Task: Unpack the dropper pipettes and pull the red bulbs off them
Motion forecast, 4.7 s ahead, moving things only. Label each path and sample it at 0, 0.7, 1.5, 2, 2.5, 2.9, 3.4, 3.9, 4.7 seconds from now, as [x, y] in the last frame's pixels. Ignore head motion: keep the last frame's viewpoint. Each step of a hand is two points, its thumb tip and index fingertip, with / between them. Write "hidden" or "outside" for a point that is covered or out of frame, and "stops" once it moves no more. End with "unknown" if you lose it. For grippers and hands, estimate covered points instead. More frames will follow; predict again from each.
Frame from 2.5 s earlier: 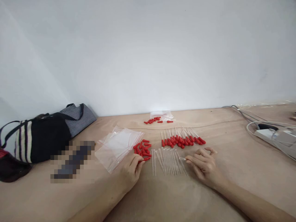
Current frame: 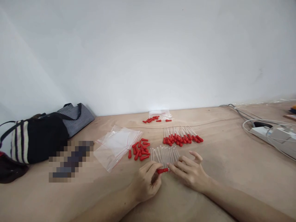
red rubber bulb: [162, 171] [144, 157] [145, 163] stops
clear glass pipette: [171, 170] [180, 159] [181, 157] hidden hidden hidden hidden hidden hidden
red rubber bulb: [164, 141] [164, 141] [164, 141] [164, 141] [157, 138] [151, 135] [163, 164] [165, 169] [138, 143]
clear glass pipette: [164, 133] [164, 133] [164, 133] [164, 133] [166, 131] [159, 130] [171, 164] [170, 170] [183, 148]
left hand: [160, 175]/[165, 169] [140, 159]/[143, 161] [144, 164]/[141, 162] [165, 147]/[165, 141] [172, 139]/[171, 140] [150, 137]/[151, 135] [162, 168]/[165, 165] [163, 170]/[164, 174] [141, 143]/[143, 139]
right hand: [177, 168]/[167, 167] [186, 159]/[180, 159] [185, 157]/[177, 150] [184, 156]/[178, 149] [185, 154]/[180, 146] [185, 153]/[182, 143] [176, 164]/[167, 162] [175, 167]/[170, 169] [188, 153]/[181, 150]

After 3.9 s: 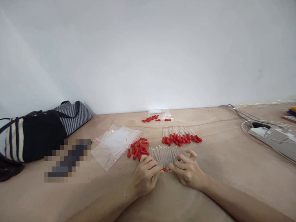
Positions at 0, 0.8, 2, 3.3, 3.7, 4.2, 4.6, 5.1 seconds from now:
red rubber bulb: [164, 169] [137, 142] hidden hidden hidden hidden hidden hidden
clear glass pipette: [169, 170] [182, 148] [183, 156] hidden hidden hidden hidden hidden
red rubber bulb: hidden [163, 141] [165, 139] [152, 150] [143, 141] [143, 138] [144, 139] hidden
clear glass pipette: hidden [163, 133] [164, 131] [177, 149] [182, 145] [183, 152] [183, 158] hidden
left hand: [162, 170]/[162, 173] [140, 142]/[142, 138] [168, 141]/[169, 140] [153, 151]/[154, 155] [141, 142]/[146, 138] [143, 139]/[144, 137] [144, 138]/[144, 138] [163, 142]/[165, 138]
right hand: [174, 167]/[169, 169] [187, 153]/[180, 150] [184, 150]/[179, 149] [183, 151]/[176, 151] [186, 146]/[182, 148] [187, 151]/[182, 151] [184, 153]/[181, 155] [184, 150]/[181, 150]

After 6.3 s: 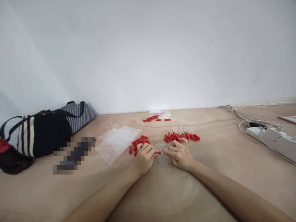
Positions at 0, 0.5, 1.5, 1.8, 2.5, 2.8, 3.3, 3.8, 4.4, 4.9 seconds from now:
clear glass pipette: [163, 152] [165, 153] [182, 152] hidden hidden hidden hidden hidden hidden hidden
red rubber bulb: [166, 138] [166, 138] [166, 138] [166, 138] [153, 149] [158, 153] [161, 155] [161, 155] [146, 136] [155, 142]
clear glass pipette: [166, 130] [166, 130] [166, 130] [166, 130] [162, 143] [165, 153] [166, 155] [166, 155] [183, 143] [186, 150]
left hand: [158, 152]/[157, 155] [160, 153]/[159, 155] [157, 135]/[155, 136] [166, 138]/[163, 141] [150, 151]/[150, 153] [156, 153]/[156, 154] [161, 155]/[161, 157] [161, 156]/[161, 158] [145, 137]/[149, 133] [152, 138]/[152, 138]
right hand: [166, 153]/[163, 153] [166, 152]/[164, 155] [185, 149]/[183, 154] [183, 148]/[181, 153] [170, 149]/[165, 143] [167, 151]/[163, 149] [168, 154]/[166, 156] [167, 155]/[166, 157] [186, 145]/[181, 146] [189, 150]/[186, 154]

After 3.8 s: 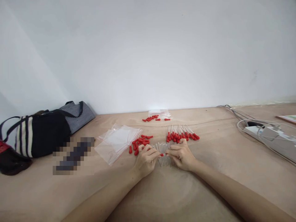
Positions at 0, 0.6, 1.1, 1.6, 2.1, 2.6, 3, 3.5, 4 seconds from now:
red rubber bulb: [161, 155] [146, 135] [155, 141] [155, 141] [155, 141] [155, 141] [155, 141] hidden hidden
clear glass pipette: [166, 155] [182, 143] [185, 150] hidden hidden hidden hidden hidden hidden
red rubber bulb: hidden hidden hidden hidden hidden hidden [186, 133] [182, 137] [165, 150]
clear glass pipette: hidden hidden hidden hidden hidden hidden [181, 128] [174, 131] [164, 137]
left hand: [161, 155]/[161, 157] [145, 136]/[149, 133] [151, 137]/[152, 137] [173, 199]/[184, 184] [186, 182]/[193, 165] [173, 178]/[179, 172] [165, 164]/[169, 162] [153, 144]/[156, 141] [164, 146]/[166, 150]
right hand: [167, 154]/[166, 157] [186, 145]/[181, 146] [189, 149]/[186, 153] [184, 148]/[181, 150] [183, 134]/[182, 133] [181, 134]/[180, 134] [184, 133]/[182, 132] [183, 140]/[180, 135] [168, 153]/[166, 152]

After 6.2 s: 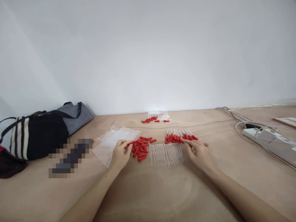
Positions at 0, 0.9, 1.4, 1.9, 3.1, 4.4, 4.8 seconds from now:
clear glass pipette: [184, 141] [183, 151] hidden hidden hidden hidden hidden
red rubber bulb: hidden hidden [183, 140] [167, 149] [160, 163] hidden hidden
clear glass pipette: hidden hidden [179, 133] [162, 138] [165, 163] [185, 149] [187, 155]
left hand: [132, 144]/[135, 142] [146, 154]/[148, 155] [146, 154]/[148, 154] [164, 150]/[167, 154] [160, 162]/[159, 167] [146, 161]/[146, 162] [149, 162]/[147, 167]
right hand: [187, 145]/[183, 143] [184, 147]/[180, 148] [182, 141]/[180, 140] [172, 153]/[167, 148] [170, 161]/[166, 163] [187, 147]/[182, 148] [187, 141]/[185, 141]

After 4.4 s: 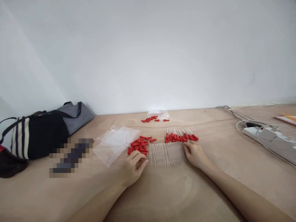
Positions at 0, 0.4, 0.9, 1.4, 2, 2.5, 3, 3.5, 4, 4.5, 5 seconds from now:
clear glass pipette: [185, 148] [187, 154] hidden hidden hidden hidden hidden hidden hidden hidden hidden
red rubber bulb: hidden [187, 136] [180, 137] [156, 152] [159, 160] [149, 150] [144, 133] hidden hidden hidden hidden
clear glass pipette: hidden [183, 130] [174, 127] [166, 147] [165, 160] [178, 141] [187, 148] [190, 154] [190, 154] hidden hidden
dropper pipette with red bulb: hidden hidden hidden hidden hidden hidden hidden hidden [175, 135] [166, 140] [162, 152]
left hand: [146, 160]/[146, 162] [148, 162]/[147, 166] [155, 153]/[158, 154] [162, 153]/[161, 153] [161, 160]/[159, 160] [148, 150]/[151, 148] [149, 136]/[148, 136] [146, 135]/[147, 136] [148, 157]/[150, 159] [157, 148]/[160, 150] [162, 154]/[164, 151]
right hand: [187, 146]/[182, 148] [186, 141]/[185, 140] [182, 140]/[181, 137] [170, 154]/[168, 148] [170, 159]/[164, 159] [181, 146]/[175, 143] [189, 147]/[187, 152] [189, 145]/[185, 148] [175, 139]/[173, 139] [172, 149]/[167, 149] [167, 153]/[165, 149]

